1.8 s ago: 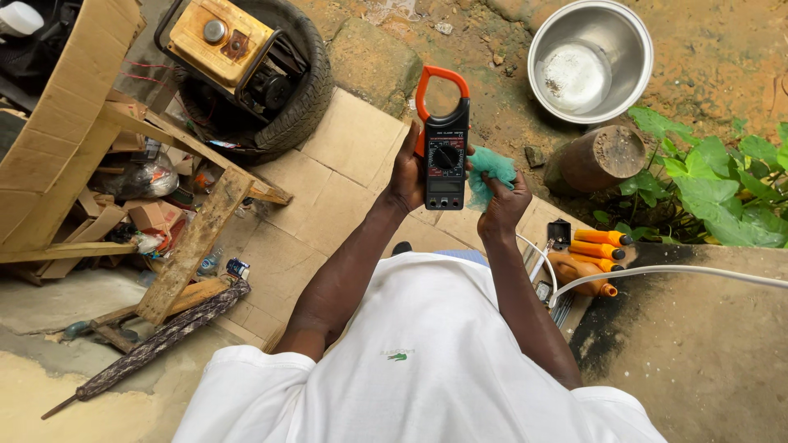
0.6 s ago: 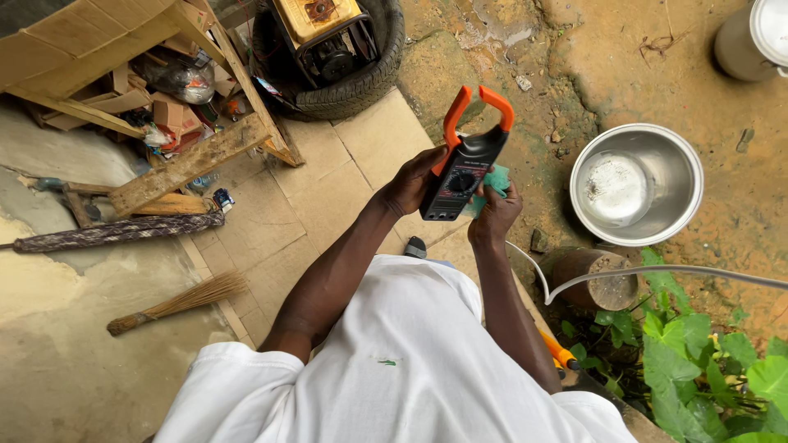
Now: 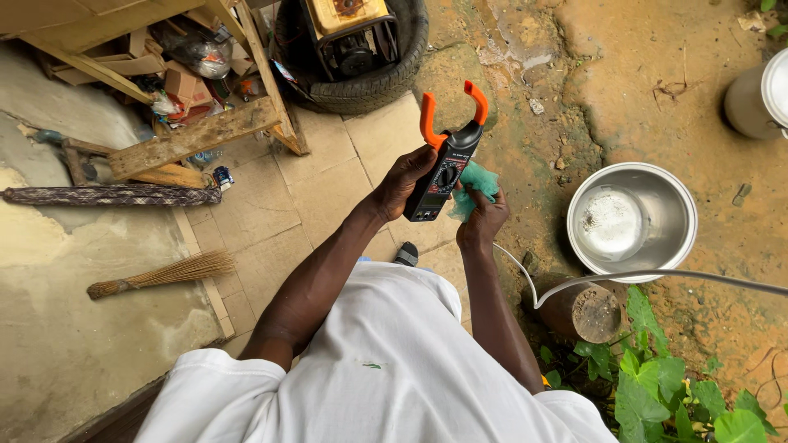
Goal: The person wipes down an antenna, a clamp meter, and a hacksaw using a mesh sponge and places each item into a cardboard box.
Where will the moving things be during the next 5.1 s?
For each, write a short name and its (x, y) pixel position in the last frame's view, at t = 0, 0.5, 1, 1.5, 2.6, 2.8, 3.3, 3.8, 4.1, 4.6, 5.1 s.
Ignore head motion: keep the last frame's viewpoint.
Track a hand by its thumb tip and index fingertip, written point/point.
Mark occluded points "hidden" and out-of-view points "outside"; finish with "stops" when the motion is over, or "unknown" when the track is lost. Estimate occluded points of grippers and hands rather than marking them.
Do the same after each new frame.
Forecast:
black and orange clamp meter: (448, 158) (385, 113) (295, 76) (271, 48) outside outside outside outside outside outside outside
green mesh sponge: (475, 186) (423, 156) (343, 120) (315, 85) outside outside outside outside outside outside outside
left hand: (432, 150)/(457, 151) (350, 114)/(386, 105) (240, 57)/(294, 62) (243, 48)/(264, 30) outside outside outside outside outside outside outside
right hand: (473, 184)/(479, 177) (421, 158)/(429, 149) (342, 123)/(348, 111) (314, 84)/(317, 71) outside outside outside outside outside outside outside

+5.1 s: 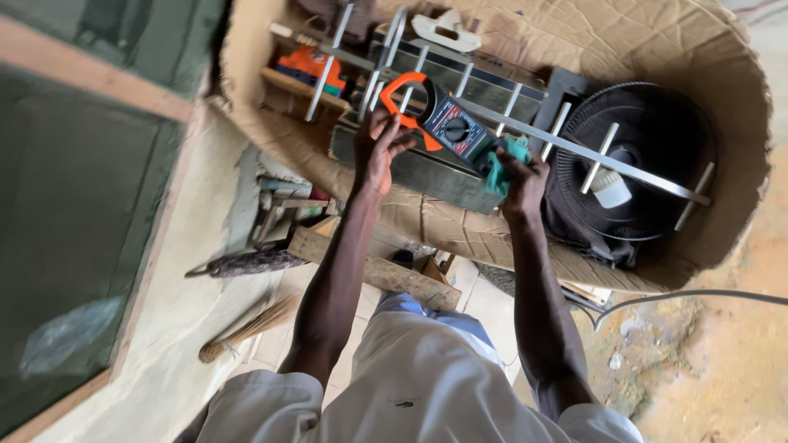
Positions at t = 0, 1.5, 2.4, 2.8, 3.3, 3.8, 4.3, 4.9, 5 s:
black and orange clamp meter: (446, 121) (540, 47) (533, 61) (533, 61) (533, 61) (533, 61) (533, 61) hidden hidden
green mesh sponge: (505, 161) (595, 76) (472, 279) (497, 340) (558, 409) outside outside outside outside
left hand: (398, 116)/(398, 109) (508, 63)/(509, 48) (468, 271)/(465, 250) (476, 322)/(474, 309) (549, 388)/(553, 379) outside outside outside outside
right hand: (502, 152)/(501, 144) (590, 74)/(607, 57) (470, 295)/(482, 261) (507, 354)/(512, 333) (556, 421)/(571, 408) outside outside outside outside

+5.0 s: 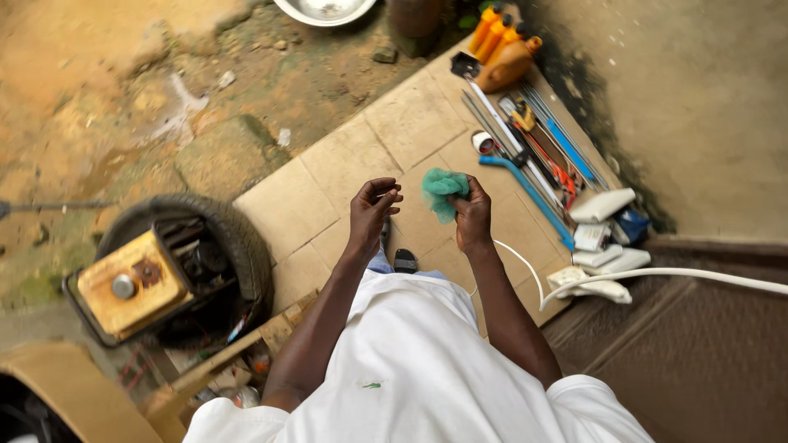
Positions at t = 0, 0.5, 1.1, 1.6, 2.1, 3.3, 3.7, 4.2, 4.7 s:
green mesh sponge: (443, 192) (496, 168) (548, 171) (619, 171) (601, 160) (550, 180) (539, 178) (534, 184) (528, 189)
orange hacksaw: (550, 167) (550, 167) (550, 167) (550, 167) (550, 167) (550, 167) (545, 161) (535, 171) (525, 168)
left hand: (394, 192)/(394, 183) (451, 144)/(454, 140) (514, 136)/(514, 134) (597, 148)/(596, 147) (589, 148)/(589, 150) (536, 154)/(533, 154) (526, 158)/(527, 151) (522, 162)/(521, 157) (520, 167)/(516, 164)
right hand: (446, 194)/(449, 179) (498, 172)/(508, 160) (548, 176)/(563, 168) (622, 178)/(633, 165) (603, 166)/(611, 158) (559, 174)/(557, 176) (542, 174)/(555, 168) (534, 186)/(537, 182) (534, 180)/(534, 181)

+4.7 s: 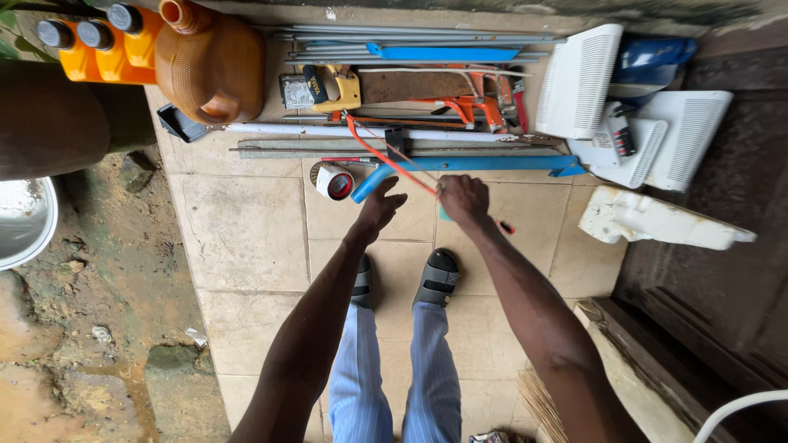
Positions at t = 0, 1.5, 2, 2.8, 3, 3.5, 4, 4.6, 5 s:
orange hacksaw: (412, 170) hidden hidden hidden hidden outside hidden hidden hidden

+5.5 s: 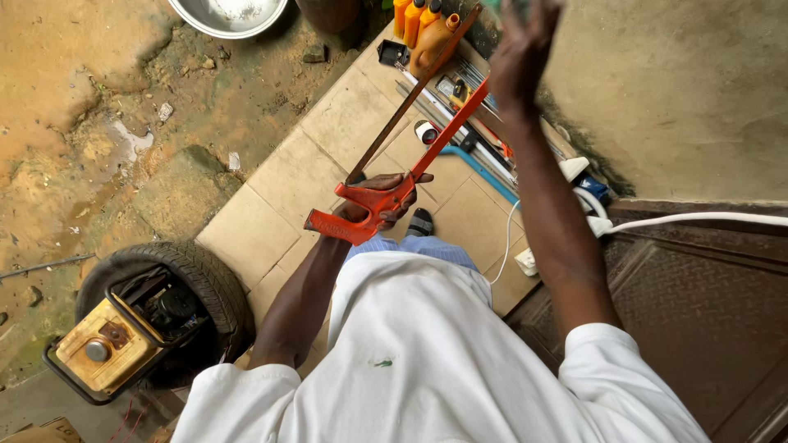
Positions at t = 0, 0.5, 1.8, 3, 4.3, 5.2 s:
green mesh sponge: (502, 5) (406, 52) (342, 40) (239, 346) outside outside
orange hacksaw: (419, 135) (379, 143) (275, 166) (98, 397) outside outside
left hand: (388, 175)/(422, 178) (364, 170)/(396, 170) (269, 227)/(254, 209) (133, 397)/(133, 385) outside outside
right hand: (521, 31)/outside (415, 82)/(409, 67) (357, 56)/(344, 42) (224, 358)/(200, 352) outside outside

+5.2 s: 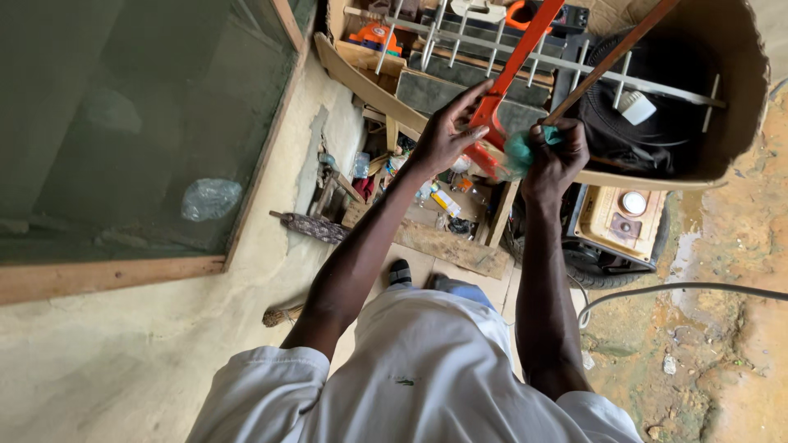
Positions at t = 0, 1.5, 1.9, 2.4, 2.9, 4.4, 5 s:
green mesh sponge: (523, 150) outside outside outside outside (445, 96) (478, 129)
orange hacksaw: (542, 68) outside outside outside outside outside outside
left hand: (487, 130)/(487, 82) outside outside outside outside (431, 70)/(437, 66) (442, 126)/(444, 119)
right hand: (536, 126)/(551, 128) outside outside outside outside (440, 101)/(445, 73) (483, 130)/(487, 117)

